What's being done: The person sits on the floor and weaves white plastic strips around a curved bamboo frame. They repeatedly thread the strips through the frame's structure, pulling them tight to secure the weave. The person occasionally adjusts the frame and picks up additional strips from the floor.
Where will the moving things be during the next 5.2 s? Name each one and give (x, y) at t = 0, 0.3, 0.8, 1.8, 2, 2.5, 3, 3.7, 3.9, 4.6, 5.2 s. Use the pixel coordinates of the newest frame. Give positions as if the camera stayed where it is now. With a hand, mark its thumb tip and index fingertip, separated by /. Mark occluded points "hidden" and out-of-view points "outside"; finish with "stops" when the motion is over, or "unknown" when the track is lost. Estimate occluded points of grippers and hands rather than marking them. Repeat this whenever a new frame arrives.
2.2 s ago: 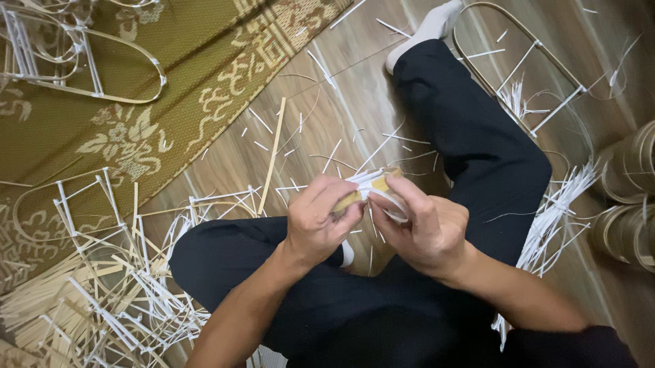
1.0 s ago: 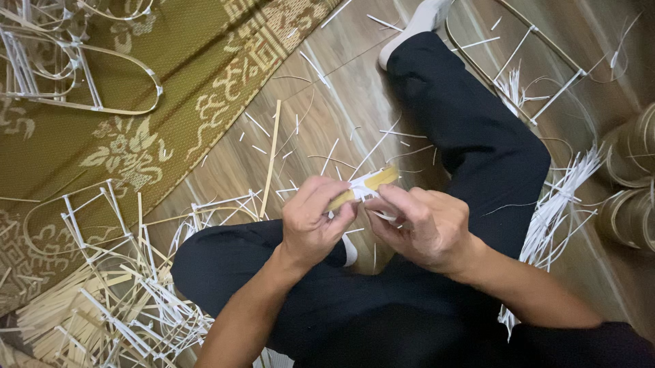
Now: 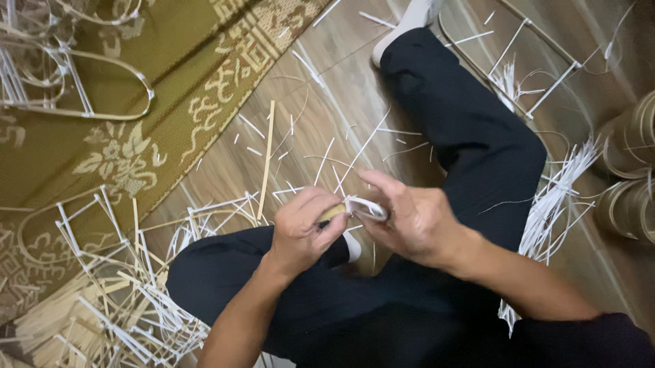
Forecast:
U-shaped bamboo frame with white rungs: (340, 210) (338, 212) (334, 196) (339, 197) (343, 193) (348, 191) (348, 191) (348, 195) (346, 200) (346, 209) (348, 207)
white plastic binding strip: (366, 209) (365, 220) (361, 224) (341, 156) (349, 151) (360, 198) (357, 199) (345, 203) (342, 207) (349, 200) (354, 175)
left hand: (344, 212)/(340, 200) (346, 215)/(343, 201) (342, 211)/(346, 194) (338, 200)/(346, 190) (341, 202)/(346, 193) (335, 200)/(340, 185) (342, 200)/(338, 184) (339, 205)/(341, 186) (352, 207)/(343, 190) (351, 219)/(344, 204) (348, 213)/(343, 199)
right hand: (360, 212)/(366, 172) (356, 205)/(345, 168) (359, 200)/(347, 184) (342, 176)/(334, 136) (341, 163)/(351, 123) (374, 201)/(380, 163) (371, 206)/(376, 174) (358, 210)/(371, 188) (359, 215)/(369, 187) (354, 188)/(345, 181) (350, 188)/(339, 162)

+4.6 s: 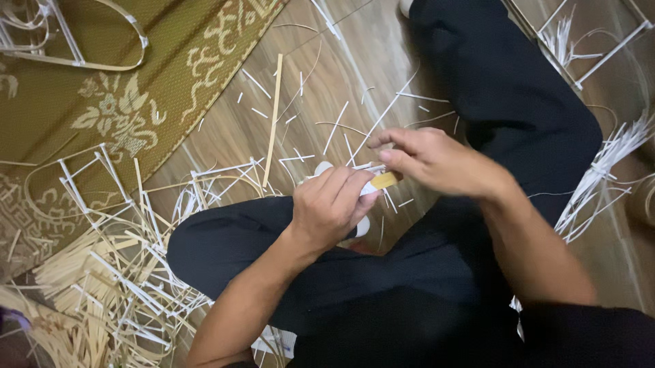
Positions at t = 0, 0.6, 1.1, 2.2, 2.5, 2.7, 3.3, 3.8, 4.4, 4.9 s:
U-shaped bamboo frame with white rungs: (370, 181) (373, 179) (374, 169) (398, 259) (377, 263) (378, 262) (349, 273) (336, 279) (336, 283) (353, 271)
white plastic binding strip: (374, 170) (383, 142) (366, 174) (357, 318) (361, 352) (354, 359) (352, 326) (318, 303) (319, 311) (308, 317)
left hand: (376, 192)/(368, 176) (373, 185)/(368, 170) (360, 191)/(359, 168) (380, 278)/(370, 268) (373, 290)/(376, 308) (377, 296)/(376, 314) (337, 354)/(352, 348) (325, 301)/(321, 329) (332, 324)/(328, 327) (323, 330)/(315, 332)
right hand: (381, 157)/(371, 148) (377, 158)/(366, 126) (353, 202)/(354, 189) (356, 324)/(370, 319) (413, 355)/(479, 317) (397, 295)/(398, 259) (374, 275)/(374, 270) (360, 276)/(355, 274) (350, 290)/(348, 290) (342, 301)/(332, 313)

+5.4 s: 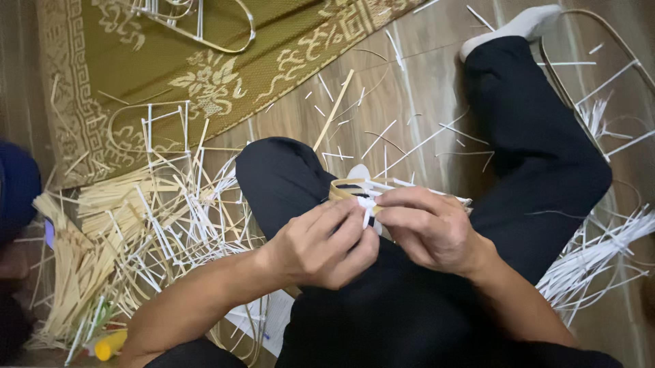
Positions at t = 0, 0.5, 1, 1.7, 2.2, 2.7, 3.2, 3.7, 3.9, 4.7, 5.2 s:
U-shaped bamboo frame with white rungs: (377, 193) (377, 199) (391, 206) (399, 208) (401, 209) (410, 115) (414, 119) (413, 122) (410, 127) (401, 126) (399, 127)
white plastic binding strip: (367, 213) (368, 216) (373, 238) (347, 213) (368, 230) (405, 152) (412, 140) (413, 132) (411, 133) (399, 129) (398, 129)
left hand: (371, 231)/(365, 225) (355, 226)/(359, 208) (373, 214)/(373, 214) (379, 218)/(378, 213) (388, 213)/(386, 199) (400, 139)/(406, 127) (403, 152)/(413, 127) (402, 149)/(412, 131) (397, 148)/(398, 152) (385, 143)/(387, 152) (395, 142)/(385, 128)
right hand: (387, 219)/(384, 213) (393, 219)/(391, 215) (390, 236)/(397, 215) (404, 236)/(412, 232) (415, 202)/(423, 183) (430, 162)/(435, 141) (412, 154)/(418, 134) (414, 146)/(417, 130) (412, 146)/(420, 130) (400, 143)/(411, 125) (398, 142)/(403, 126)

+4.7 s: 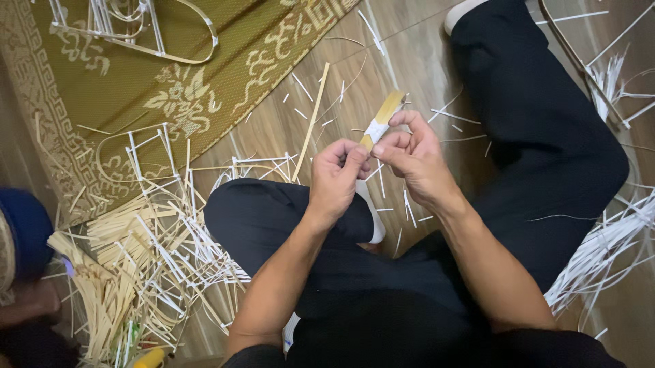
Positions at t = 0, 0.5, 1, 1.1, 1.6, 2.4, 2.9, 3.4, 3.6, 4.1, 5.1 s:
U-shaped bamboo frame with white rungs: (378, 127) (374, 132) (357, 122) (334, 100) (116, 262) (271, 321) (301, 335) (278, 343) (273, 336) (278, 341) (282, 351)
white plastic binding strip: (376, 133) (373, 134) (318, 106) (226, 98) (211, 175) (402, 321) (406, 322) (400, 332) (401, 324) (399, 314) (403, 315)
left hand: (363, 147)/(368, 155) (370, 151)/(357, 136) (318, 121)/(310, 114) (233, 115)/(233, 110) (219, 180)/(223, 190) (397, 316)/(409, 296) (402, 316)/(409, 300) (395, 347)/(399, 339) (392, 349)/(392, 349) (391, 334)/(390, 329) (392, 335)/(392, 326)
right hand: (378, 149)/(389, 125) (375, 149)/(381, 127) (384, 165)/(389, 148) (424, 185)/(428, 167) (450, 212)/(450, 193) (404, 310)/(393, 286) (405, 311)/(394, 287) (406, 320)/(394, 291) (406, 321)/(394, 290) (408, 316)/(395, 289) (410, 316)/(399, 288)

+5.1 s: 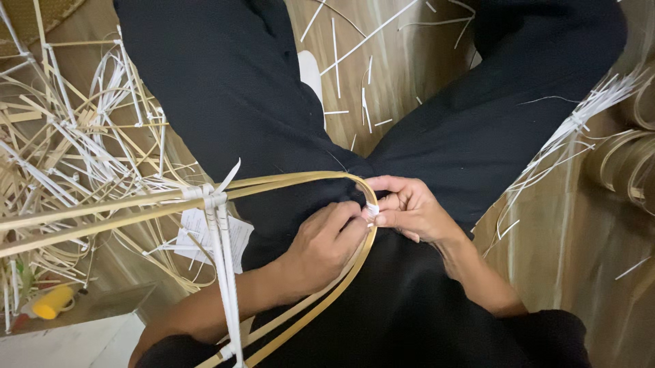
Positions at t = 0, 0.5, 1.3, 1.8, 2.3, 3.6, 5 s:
U-shaped bamboo frame with white rungs: (223, 266) (227, 266) (234, 270) (227, 270) (233, 266) (234, 259) (288, 273)
white plastic binding strip: (372, 213) (375, 211) (371, 211) (368, 212) (369, 212) (369, 209) (365, 200)
left hand: (363, 232)/(365, 221) (374, 232)/(375, 221) (371, 226)/(365, 226) (369, 229)/(366, 223) (366, 235)/(363, 235) (368, 224)/(355, 231) (356, 205)/(355, 193)
right hand: (376, 215)/(362, 189) (376, 217)/(360, 188) (377, 215)/(361, 189) (374, 217)/(359, 190) (374, 216)/(359, 190) (373, 215)/(359, 190) (369, 209)/(364, 165)

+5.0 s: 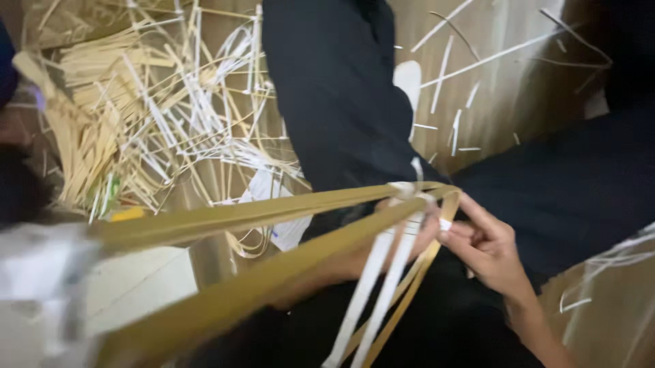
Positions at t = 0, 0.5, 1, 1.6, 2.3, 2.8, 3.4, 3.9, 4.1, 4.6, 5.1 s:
U-shaped bamboo frame with white rungs: (348, 271) (401, 284) (331, 271) (337, 263) (363, 261) (529, 111) outside (569, 122) (533, 112) (529, 102) hidden
white plastic binding strip: (444, 225) (441, 224) (438, 223) (453, 237) (517, 216) (617, 181) hidden (645, 91) (569, 75) (564, 103) outside
left hand: (434, 227)/(436, 216) (445, 229)/(437, 204) (423, 200)/(427, 198) (438, 223)/(439, 225) (430, 130)/(472, 140) unknown
right hand: (446, 235)/(452, 191) (448, 235)/(455, 196) (444, 234)/(465, 188) (463, 251)/(489, 202) (524, 228)/(574, 168) outside (504, 193)/(508, 181) (437, 187)/(434, 193) (422, 188)/(418, 187) (420, 173)/(418, 163) outside

